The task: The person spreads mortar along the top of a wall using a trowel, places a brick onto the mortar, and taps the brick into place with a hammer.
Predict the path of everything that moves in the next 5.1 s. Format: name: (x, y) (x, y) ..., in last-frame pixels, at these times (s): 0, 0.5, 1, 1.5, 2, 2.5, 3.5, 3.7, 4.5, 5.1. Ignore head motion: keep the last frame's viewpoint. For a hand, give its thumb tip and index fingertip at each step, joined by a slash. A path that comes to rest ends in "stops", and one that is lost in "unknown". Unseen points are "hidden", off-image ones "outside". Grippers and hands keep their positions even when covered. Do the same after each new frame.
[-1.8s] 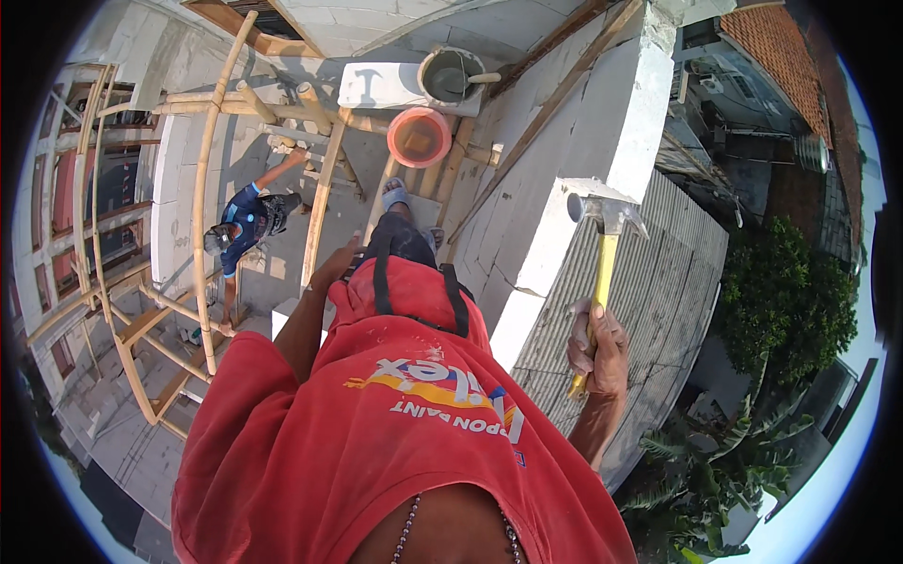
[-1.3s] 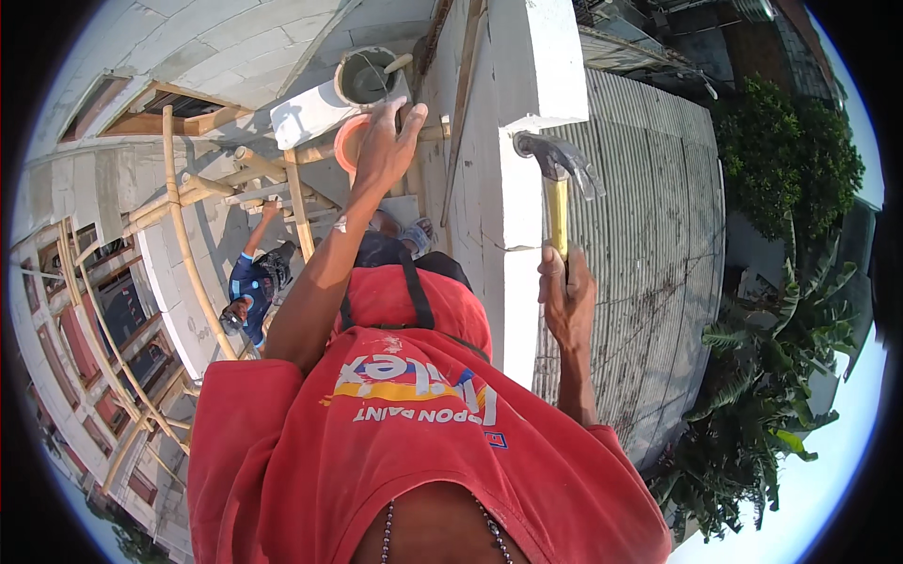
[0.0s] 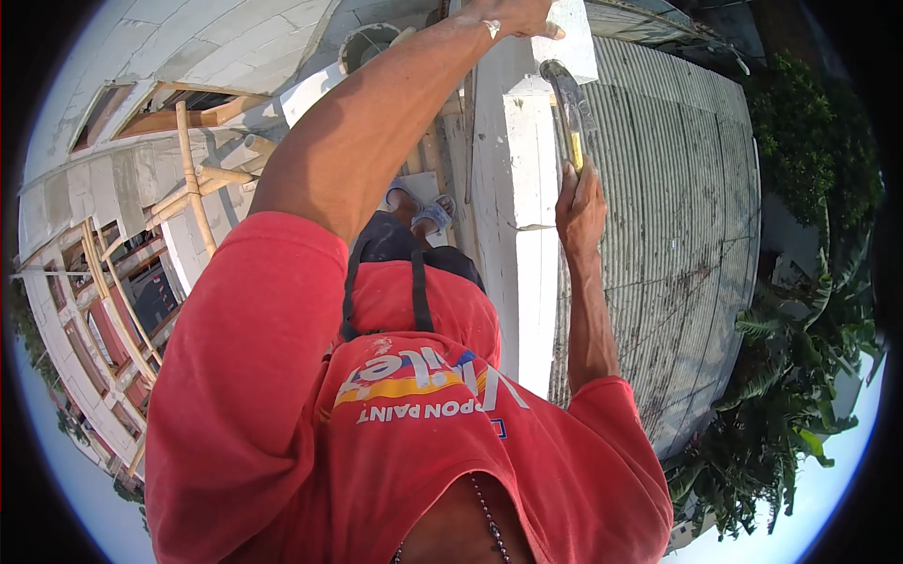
claw hammer with yellow handle: (573, 135) (583, 145) (581, 148) (566, 142) (590, 151) (573, 138) (567, 139) (582, 148) (613, 266) (637, 247)
right hand: (563, 169)/(578, 158) (578, 173)/(585, 168) (575, 175)/(583, 169) (565, 175)/(570, 183) (576, 179)/(579, 185) (569, 167)/(573, 178) (567, 166)/(572, 180) (571, 170)/(574, 187) (607, 277)/(592, 289) (637, 280)/(614, 268)

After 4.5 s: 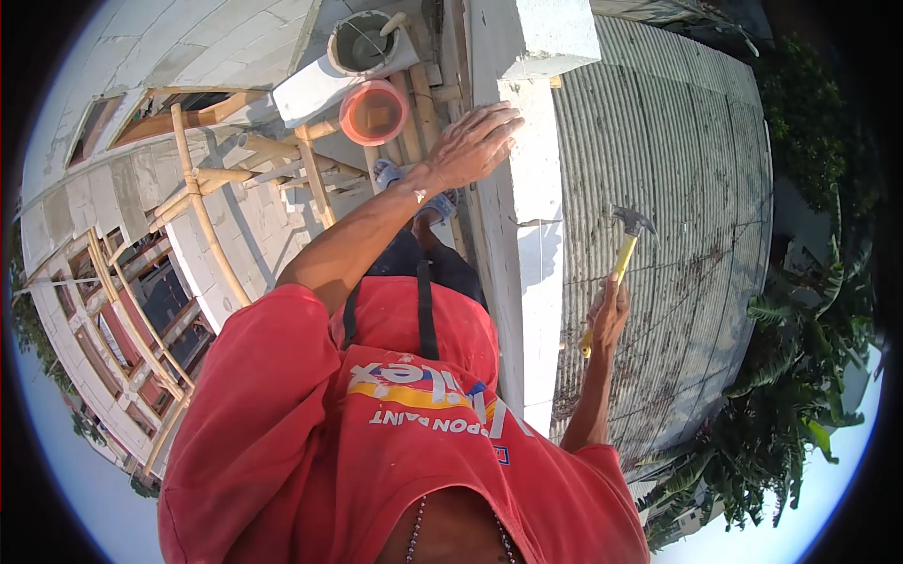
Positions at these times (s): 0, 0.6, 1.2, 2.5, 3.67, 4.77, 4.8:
claw hammer with yellow handle: (622, 264) (648, 252) (414, 204) outside hidden hidden hidden
white mortar bucket: (363, 44) (363, 44) (363, 44) (363, 44) (363, 44) (249, 270) (247, 277)
trowel with wooden handle: (384, 31) (384, 31) (384, 31) (384, 31) (384, 31) (296, 153) (289, 161)
left hand: (512, 141)/(522, 110) (398, 233)/(388, 217) (351, 275)/(377, 282) (338, 209)/(340, 198) (358, 62)/(363, 65) (307, 269)/(314, 260) (303, 270)/(309, 263)
right hand: (615, 275)/(600, 287) (647, 291)/(622, 273) (419, 216)/(422, 230) outside (448, 224)/(461, 214) (244, 211)/(230, 205) (240, 223)/(227, 222)

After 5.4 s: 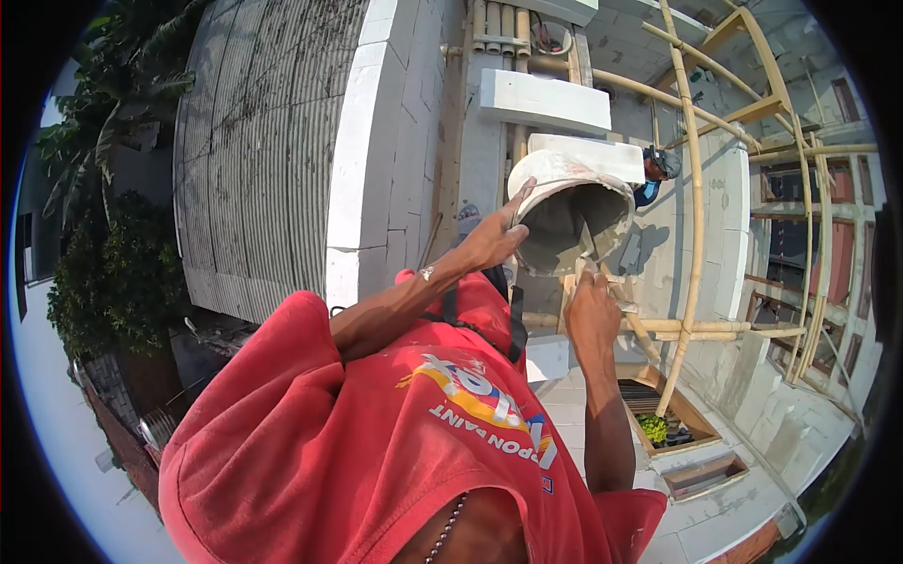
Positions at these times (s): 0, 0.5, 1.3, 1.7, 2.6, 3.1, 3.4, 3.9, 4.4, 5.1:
white mortar bucket: (571, 211) (478, 145) (422, 110) (412, 151) (370, 270) (417, 266) (431, 307) (478, 357) (434, 352) (412, 342)
trowel with wooden handle: (588, 251) (549, 207) (527, 174) (514, 160) (422, 110) (498, 145) (460, 144) (432, 191) (375, 311) (398, 210)
left hand: (520, 231)/(527, 178) (467, 201)/(456, 149) (426, 171)/(420, 158) (422, 204)/(415, 197) (332, 301)/(339, 304) (404, 321)/(407, 317) (467, 342)/(473, 336) (533, 369)/(534, 350) (495, 368)/(496, 367) (459, 350)/(456, 355)
right hand: (584, 291)/(597, 274) (542, 232)/(554, 211) (537, 169)/(533, 170) (520, 136)/(521, 146) (458, 60)/(451, 71) (487, 84)/(491, 101) (446, 94)/(452, 110) (411, 146)/(416, 160) (376, 300)/(353, 302) (402, 242)/(394, 225)

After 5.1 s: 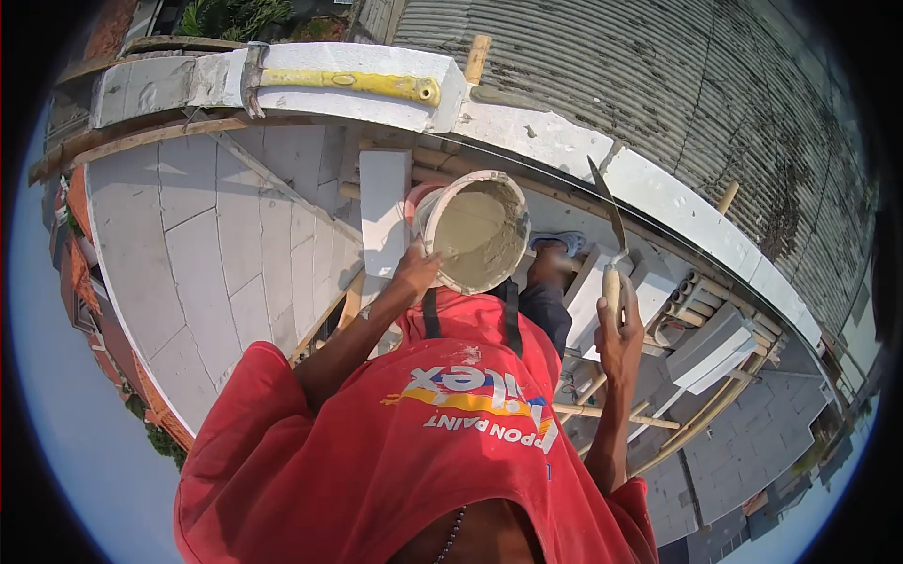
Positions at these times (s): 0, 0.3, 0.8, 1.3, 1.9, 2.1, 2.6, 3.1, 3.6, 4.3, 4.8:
white mortar bucket: (473, 233) (500, 230) (505, 218) (485, 213) (526, 235) (551, 249) (557, 245) (532, 226) (518, 220) (558, 247) (588, 271)
trowel with wooden handle: (617, 237) (548, 276) (538, 263) (577, 163) (594, 292) (562, 279) (544, 287) (615, 220) (666, 220) (666, 310) (559, 300)
left hand: (441, 254)/(430, 235) (474, 256)/(462, 206) (456, 233)/(456, 202) (443, 234)/(444, 204) (491, 243)/(491, 210) (511, 254)/(522, 206) (513, 239)/(520, 204) (488, 233)/(491, 211) (474, 231)/(475, 203) (520, 248)/(530, 202) (553, 265)/(584, 225)
right hand: (602, 298)/(617, 277) (541, 288)/(554, 276) (559, 314)/(544, 297) (575, 235)/(589, 199) (590, 338)/(599, 319) (547, 311)/(559, 298) (550, 335)/(539, 314) (591, 279)/(616, 256) (642, 279)/(662, 249) (637, 347)/(650, 334) (552, 328)/(557, 313)

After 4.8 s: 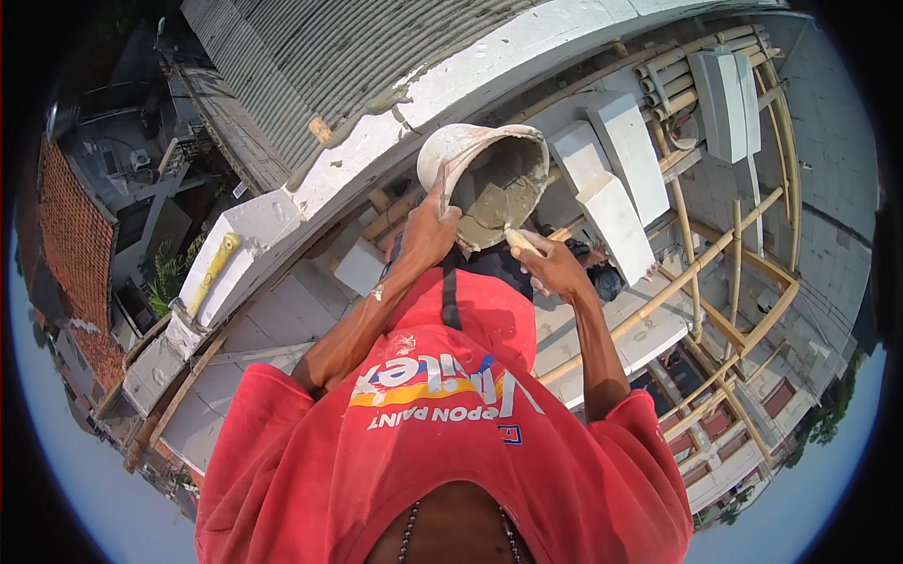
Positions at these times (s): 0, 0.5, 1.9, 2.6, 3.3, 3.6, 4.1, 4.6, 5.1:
white mortar bucket: (484, 183) (483, 172) (473, 171) (479, 180) (420, 220) (401, 238) (405, 237) (442, 218) (446, 209)
trowel with wooden handle: (504, 226) (551, 169) (547, 196) (515, 223) (567, 65) (499, 148) (464, 150) (497, 208) (492, 215)
left hand: (453, 214)/(437, 163) (446, 206)/(433, 178) (441, 202)/(426, 174) (433, 207)/(429, 184) (382, 261)/(377, 243) (368, 280)/(363, 264) (373, 280)/(368, 265) (420, 258)/(400, 227) (421, 256)/(408, 233)
right hand: (517, 252)/(521, 233) (587, 220)/(570, 202) (574, 238)/(563, 223) (539, 262)/(529, 251) (539, 107)/(542, 97) (502, 180)/(514, 161) (477, 183)/(485, 160) (509, 240)/(517, 228) (524, 245)/(519, 230)

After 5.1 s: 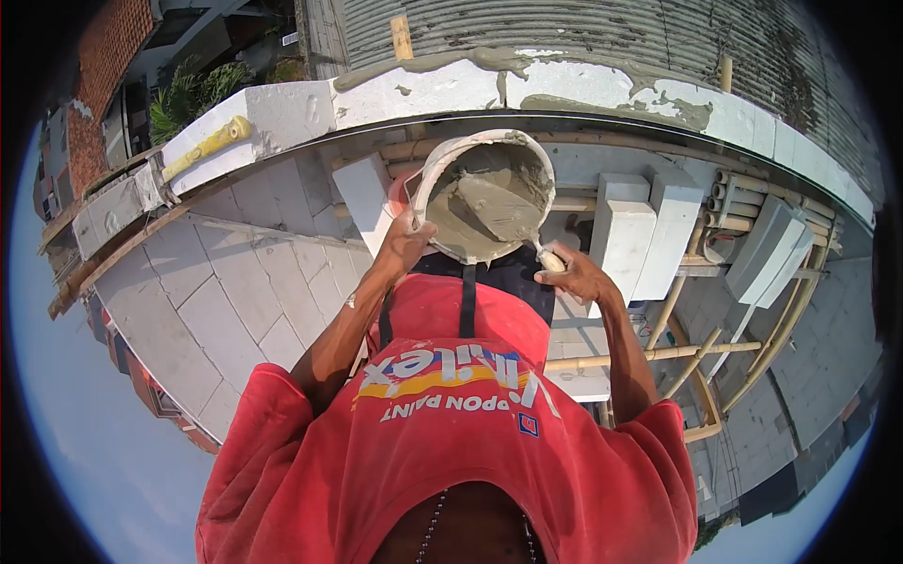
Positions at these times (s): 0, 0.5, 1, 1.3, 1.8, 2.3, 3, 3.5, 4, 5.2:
white mortar bucket: (483, 196) (406, 230) (379, 255) (393, 233) (447, 214) (481, 205) (425, 209) (447, 202) (558, 200) (477, 191)
trowel with wooden handle: (522, 230) (460, 149) (450, 166) (455, 143) (503, 220) (520, 238) (470, 162) (608, 199) (561, 228) (568, 225)
left hand: (432, 229)/(431, 196) (379, 282)/(373, 264) (356, 305)/(348, 290) (366, 285)/(359, 267) (419, 256)/(403, 233) (434, 240)/(426, 215) (383, 237)/(379, 216) (408, 229)/(405, 208) (519, 231)/(523, 178) (440, 225)/(433, 204)
right hand: (534, 279)/(536, 257) (477, 200)/(471, 183) (462, 202)/(464, 180) (476, 180)/(481, 156) (516, 249)/(528, 245) (533, 263)/(529, 267) (486, 200)/(495, 178) (580, 234)/(586, 226) (556, 249)/(562, 259) (584, 259)/(589, 240)

